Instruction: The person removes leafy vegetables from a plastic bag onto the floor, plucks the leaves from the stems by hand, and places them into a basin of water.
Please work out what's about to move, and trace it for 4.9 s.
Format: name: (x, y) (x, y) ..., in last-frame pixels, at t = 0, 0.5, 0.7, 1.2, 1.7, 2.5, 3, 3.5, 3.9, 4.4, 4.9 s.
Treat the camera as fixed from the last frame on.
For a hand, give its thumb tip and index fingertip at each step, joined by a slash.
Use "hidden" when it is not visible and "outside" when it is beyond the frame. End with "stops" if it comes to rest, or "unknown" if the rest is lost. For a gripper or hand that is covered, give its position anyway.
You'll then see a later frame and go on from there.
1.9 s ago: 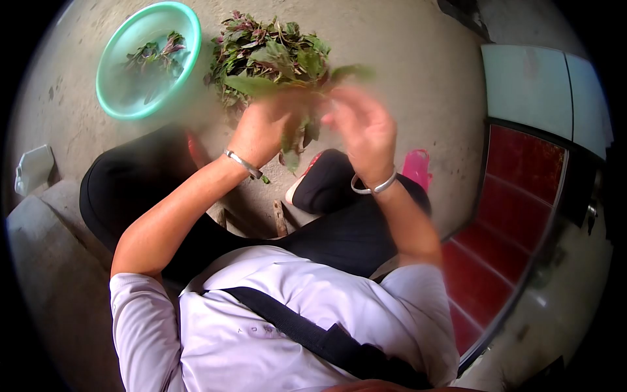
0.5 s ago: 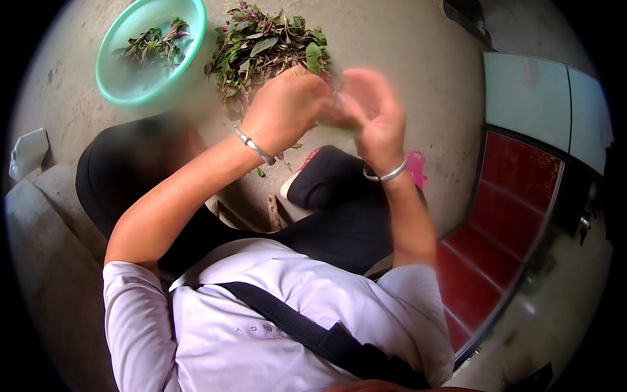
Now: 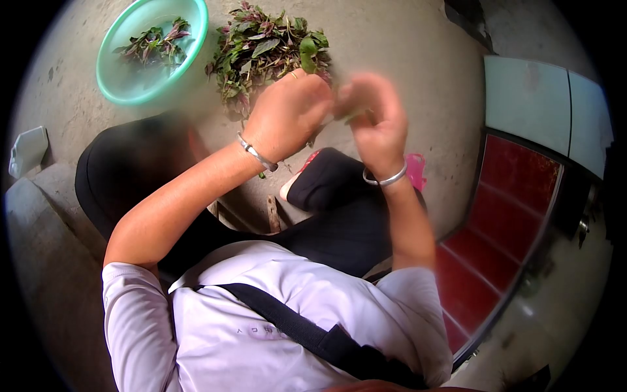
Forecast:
green and purple amaranth sprig: (333, 103) (334, 106) (332, 105) (337, 110) (341, 111) (338, 126) (337, 121) (332, 126) (357, 89) (323, 55) (328, 74)
left hand: (324, 104)/(321, 98) (323, 101)/(319, 97) (323, 100)/(319, 99) (328, 101)/(326, 100) (330, 117)/(336, 106) (320, 102)/(331, 87) (312, 121)/(321, 94) (331, 127)/(332, 103) (331, 121)/(329, 121) (313, 100)/(315, 101) (315, 98)/(315, 103)
right hand: (345, 102)/(353, 84) (337, 108)/(339, 101) (336, 112)/(341, 101) (337, 115)/(341, 102) (345, 100)/(339, 93) (360, 96)/(357, 84) (372, 87)/(372, 81) (371, 88)/(369, 82) (369, 91)/(372, 78) (347, 119)/(348, 111) (348, 84)/(337, 80)

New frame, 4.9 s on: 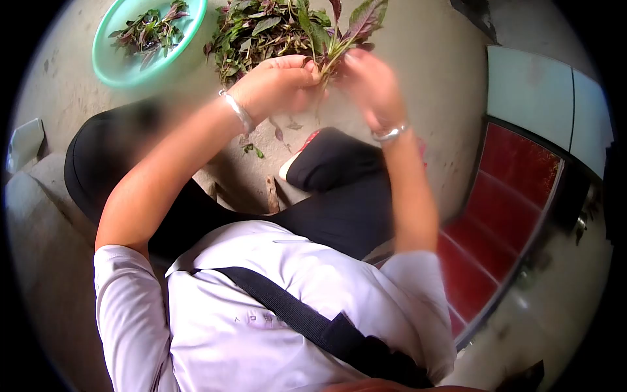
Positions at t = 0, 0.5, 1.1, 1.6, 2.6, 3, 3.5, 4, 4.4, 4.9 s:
green and purple amaranth sprig: (333, 47) (343, 49) (394, 41) (366, 37) (315, 47) (314, 44) (305, 40) (308, 40) (313, 41) (316, 43)
left hand: (319, 70)/(319, 76) (319, 80)/(324, 86) (299, 58)/(304, 58) (301, 53)/(307, 54) (314, 64)/(321, 63) (317, 71)/(326, 66) (301, 52)/(318, 52) (314, 63)/(320, 56) (314, 64)/(322, 56) (324, 66)/(332, 63)
right hand: (353, 58)/(342, 54) (352, 60)/(342, 53) (382, 53)/(384, 48) (373, 58)/(370, 64) (328, 77)/(334, 73) (366, 60)/(370, 50) (335, 109)/(333, 97) (322, 94)/(323, 73) (319, 93)/(323, 75) (320, 95)/(323, 83)

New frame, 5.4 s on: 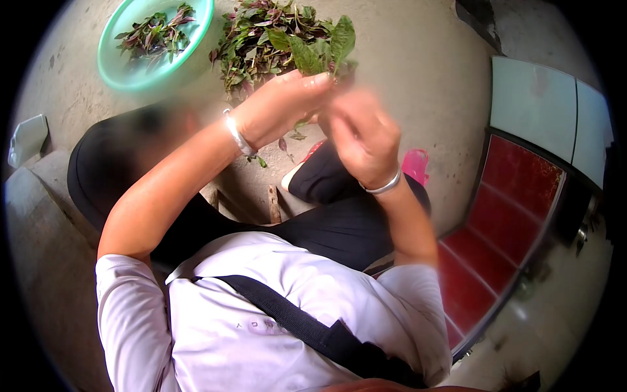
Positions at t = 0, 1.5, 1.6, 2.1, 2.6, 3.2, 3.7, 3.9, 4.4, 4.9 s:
green and purple amaranth sprig: (323, 59) (328, 76) (327, 77) (328, 76) (324, 75) (314, 65) (297, 73) (301, 73) (302, 77) (295, 99)
left hand: (331, 79)/(335, 89) (317, 111)/(346, 89) (318, 113)/(345, 95) (325, 101)/(341, 87) (323, 97)/(330, 89) (318, 90)/(323, 88) (315, 100)/(319, 107) (318, 87)/(328, 85) (319, 89)/(331, 88) (279, 99)/(274, 93)
right hand: (336, 114)/(336, 104) (343, 120)/(349, 111) (343, 119)/(349, 110) (344, 116)/(351, 108) (347, 111)/(350, 102) (339, 109)/(337, 93) (360, 106)/(365, 97) (363, 92)/(359, 91) (360, 89)/(354, 84) (383, 78)/(368, 70)

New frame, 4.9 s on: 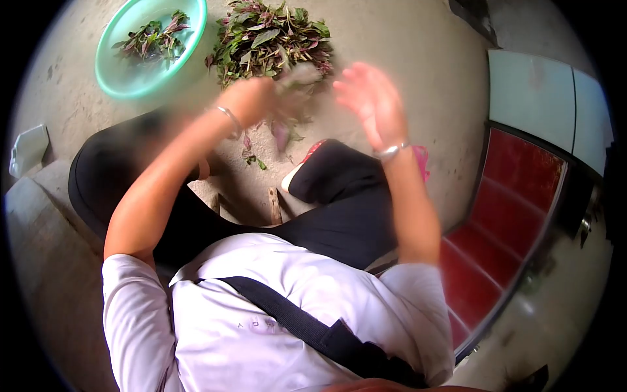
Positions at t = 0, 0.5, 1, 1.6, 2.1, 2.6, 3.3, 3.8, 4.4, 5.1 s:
green and purple amaranth sprig: (289, 100) (159, 30) hidden hidden hidden hidden hidden hidden hidden hidden
broad-leaved amaranth sprig: hidden hidden (293, 59) (316, 59) (293, 41) (303, 75) (299, 80) (312, 94) (334, 77) (326, 87)
left hand: (273, 101)/(268, 95) (204, 28)/(196, 10) (236, 42)/(235, 36) (302, 81)/(301, 81) (286, 80)/(300, 71) (310, 88)/(318, 95) (311, 96)/(322, 108) (310, 107)/(324, 116) (311, 107)/(317, 110) (305, 85)/(317, 82)
right hand: (374, 75)/(359, 68) (304, 61)/(302, 67) (293, 71)/(290, 78) (306, 109)/(313, 104) (356, 71)/(358, 62) (338, 88)/(335, 81) (341, 93)/(339, 82) (328, 103)/(329, 99) (344, 81)/(344, 84) (348, 80)/(340, 74)

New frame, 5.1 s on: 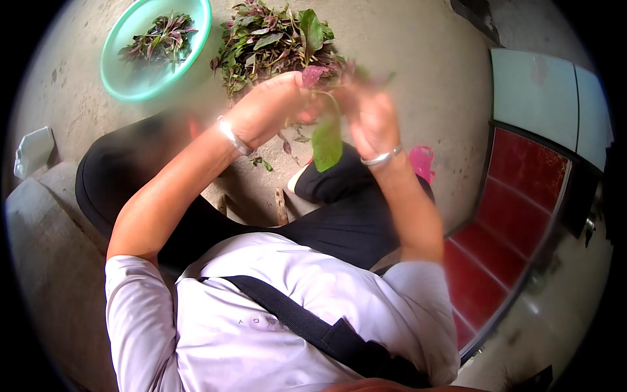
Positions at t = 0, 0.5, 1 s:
broad-leaved amaranth sprig: (330, 88) (333, 76) (306, 83)
left hand: (310, 86)/(322, 84) (285, 93)/(284, 98) (294, 92)/(289, 90)
right hand: (352, 81)/(344, 75) (365, 86)/(357, 92) (326, 87)/(326, 87)

